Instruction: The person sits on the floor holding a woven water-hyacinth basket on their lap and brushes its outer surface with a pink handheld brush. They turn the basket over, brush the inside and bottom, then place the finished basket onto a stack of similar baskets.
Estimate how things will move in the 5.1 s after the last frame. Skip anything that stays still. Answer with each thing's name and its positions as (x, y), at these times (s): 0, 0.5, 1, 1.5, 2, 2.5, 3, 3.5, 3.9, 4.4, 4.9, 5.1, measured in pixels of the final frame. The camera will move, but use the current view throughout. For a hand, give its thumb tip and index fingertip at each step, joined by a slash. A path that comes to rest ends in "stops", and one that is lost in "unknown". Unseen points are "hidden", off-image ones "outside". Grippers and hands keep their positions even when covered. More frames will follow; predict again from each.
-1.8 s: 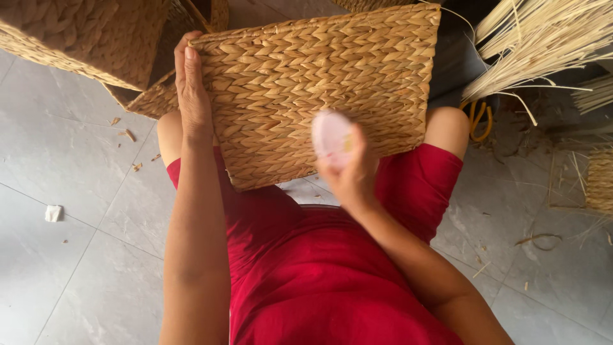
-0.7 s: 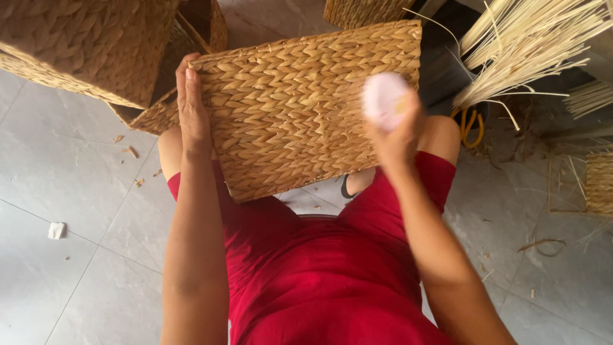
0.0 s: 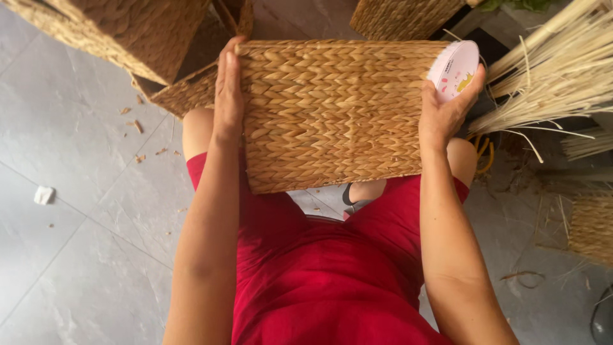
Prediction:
pink oval scrub brush: (454, 71) (263, 92) (380, 105) (355, 141) (293, 170) (437, 141) (309, 104) (400, 77) (292, 70) (397, 99) (438, 119) (443, 133)
right hand: (424, 80)/(483, 61) (260, 115)/(285, 70) (358, 118)/(406, 95) (344, 156)/(377, 129) (290, 187)/(315, 156) (415, 150)/(463, 135) (303, 125)/(332, 88) (376, 94)/(427, 76) (287, 94)/(320, 52) (374, 116)/(424, 98) (413, 130)/(467, 115) (416, 143)/(471, 132)

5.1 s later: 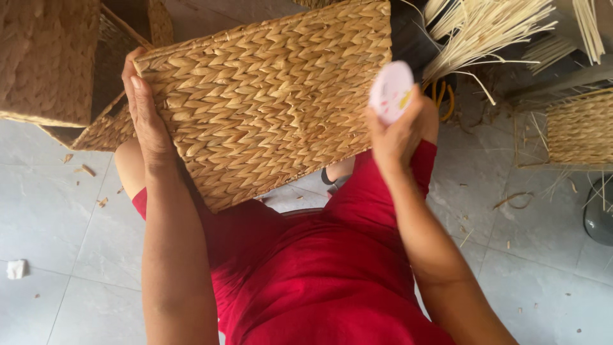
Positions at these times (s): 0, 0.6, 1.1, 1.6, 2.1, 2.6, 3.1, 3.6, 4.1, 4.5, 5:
pink oval scrub brush: (392, 92) (395, 121) (224, 170) (315, 98) (264, 69) (198, 174) (370, 123) (266, 166) (338, 111) (375, 60) (296, 64)
right hand: (368, 109)/(419, 84) (372, 136)/(416, 109) (230, 196)/(239, 147) (297, 119)/(338, 89) (254, 97)/(288, 54) (207, 200)/(215, 148) (346, 143)/(386, 115) (265, 185)/(285, 144) (323, 131)/(361, 101) (355, 79)/(400, 50) (292, 92)/(326, 53)

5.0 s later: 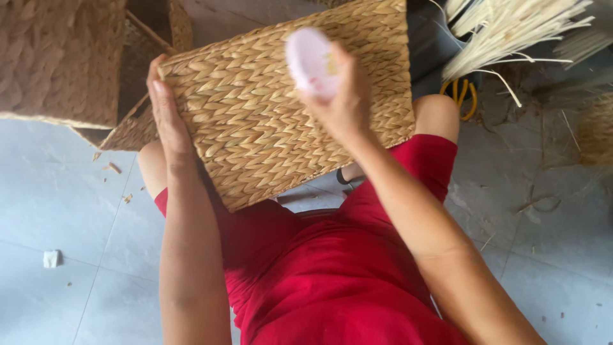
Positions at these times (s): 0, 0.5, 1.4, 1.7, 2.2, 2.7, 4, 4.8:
rectangular woven basket with cut-out handles: (291, 100) (298, 102) (298, 103) (299, 101) (292, 101) (297, 100) (352, 162) (329, 143)
pink oval scrub brush: (312, 64) (291, 69) (240, 173) (321, 125) (419, 51) (425, 57) hidden (478, 80)
left hand: (155, 84)/(164, 57) (158, 83)/(170, 56) (158, 82)/(169, 54) (157, 78)/(169, 52) (153, 81)/(162, 55) (178, 76)/(203, 65) (187, 178)/(182, 152) (161, 137)/(153, 109)
right hand: (308, 93)/(343, 53) (275, 97)/(312, 57) (248, 185)/(259, 144) (313, 144)/(341, 108) (415, 59)/(437, 40) (424, 69)/(440, 52) (512, 89)/(483, 22) (512, 99)/(485, 23)

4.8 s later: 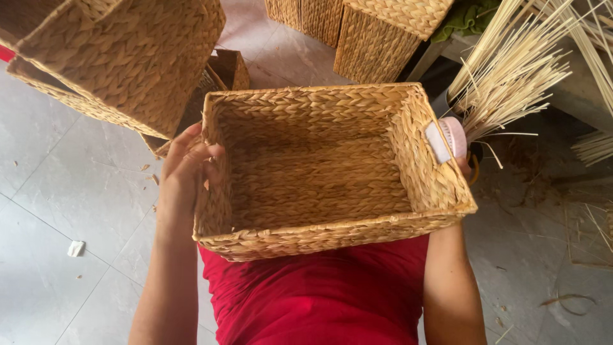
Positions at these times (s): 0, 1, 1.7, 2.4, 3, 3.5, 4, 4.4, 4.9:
pink oval scrub brush: (446, 140) (473, 163) (390, 181) (344, 196) (250, 212) (385, 194) (267, 217) (368, 200) (317, 205)
left hand: (201, 145)/(202, 126) (206, 188)/(182, 156) (203, 201)/(174, 171) (207, 202)/(179, 175) (223, 192)/(202, 162) (222, 191)/(199, 159) (214, 195)/(188, 165) (212, 199)/(186, 169) (211, 197)/(185, 171)
right hand: (468, 155)/(454, 101) (486, 179)/(471, 154) (380, 198)/(406, 164) (337, 210)/(338, 187) (252, 228)/(247, 204) (374, 204)/(388, 176) (268, 235)/(274, 205) (360, 214)/(375, 193) (309, 221)/(312, 195)

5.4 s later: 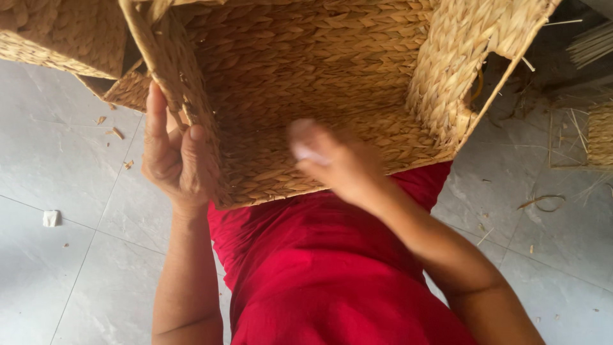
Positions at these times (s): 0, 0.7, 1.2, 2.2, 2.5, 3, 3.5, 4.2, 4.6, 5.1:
rectangular woven basket with cut-out handles: (316, 80) (326, 82) (322, 79) (329, 81) (333, 79) (330, 81) (320, 83) (319, 83) (323, 80) (328, 68)
pink oval scrub brush: (309, 144) (362, 130) (345, 122) (400, 120) (272, 155) (405, 118) (276, 137) (275, 159) (408, 123) (270, 87)
left hand: (194, 127)/(149, 90) (206, 125)/(165, 92) (197, 124)/(154, 90) (204, 128)/(160, 90) (201, 120)/(151, 81) (209, 129)/(164, 93) (197, 128)/(148, 88) (195, 128)/(149, 90) (201, 127)/(155, 91) (204, 108)/(154, 63)
right hand: (302, 166)/(306, 131) (353, 151)/(367, 114) (336, 137)/(337, 106) (388, 137)/(405, 99) (267, 178)/(276, 143) (391, 129)/(409, 93) (276, 157)/(274, 129) (274, 183)/(280, 140) (398, 138)/(413, 103) (273, 118)/(283, 67)

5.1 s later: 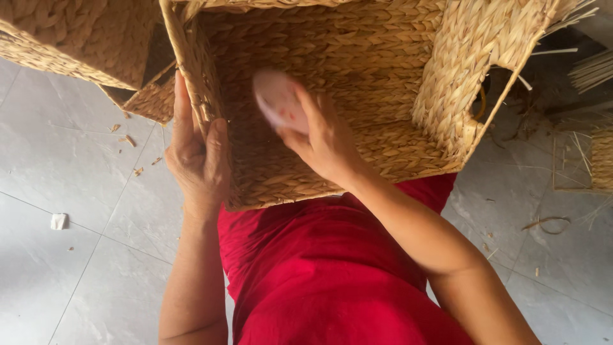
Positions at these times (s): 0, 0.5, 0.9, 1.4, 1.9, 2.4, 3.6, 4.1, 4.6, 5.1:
rectangular woven basket with cut-out handles: (337, 86) (342, 86) (338, 84) (339, 83) (337, 80) (338, 81) (347, 80) (342, 75) (346, 76) (341, 79)
pink oval scrub brush: (281, 102) (370, 37) (345, 37) (390, 43) (364, 47) (347, 68) (410, 88) (304, 106) (353, 92) (325, 77)
left hand: (218, 119)/(175, 77) (220, 110)/(179, 73) (223, 111)/(187, 70) (223, 109)/(188, 71) (228, 110)/(193, 72) (225, 108)/(194, 72) (230, 109)/(199, 71) (226, 104)/(192, 67) (227, 106)/(195, 70) (226, 104)/(193, 65)
right hand: (282, 131)/(294, 84) (363, 62)/(399, 16) (334, 65)/(367, 17) (377, 74)/(424, 26) (342, 70)/(387, 24) (331, 85)/(362, 39) (390, 116)/(429, 58) (314, 130)/(313, 77) (345, 118)/(358, 70) (322, 97)/(334, 41)

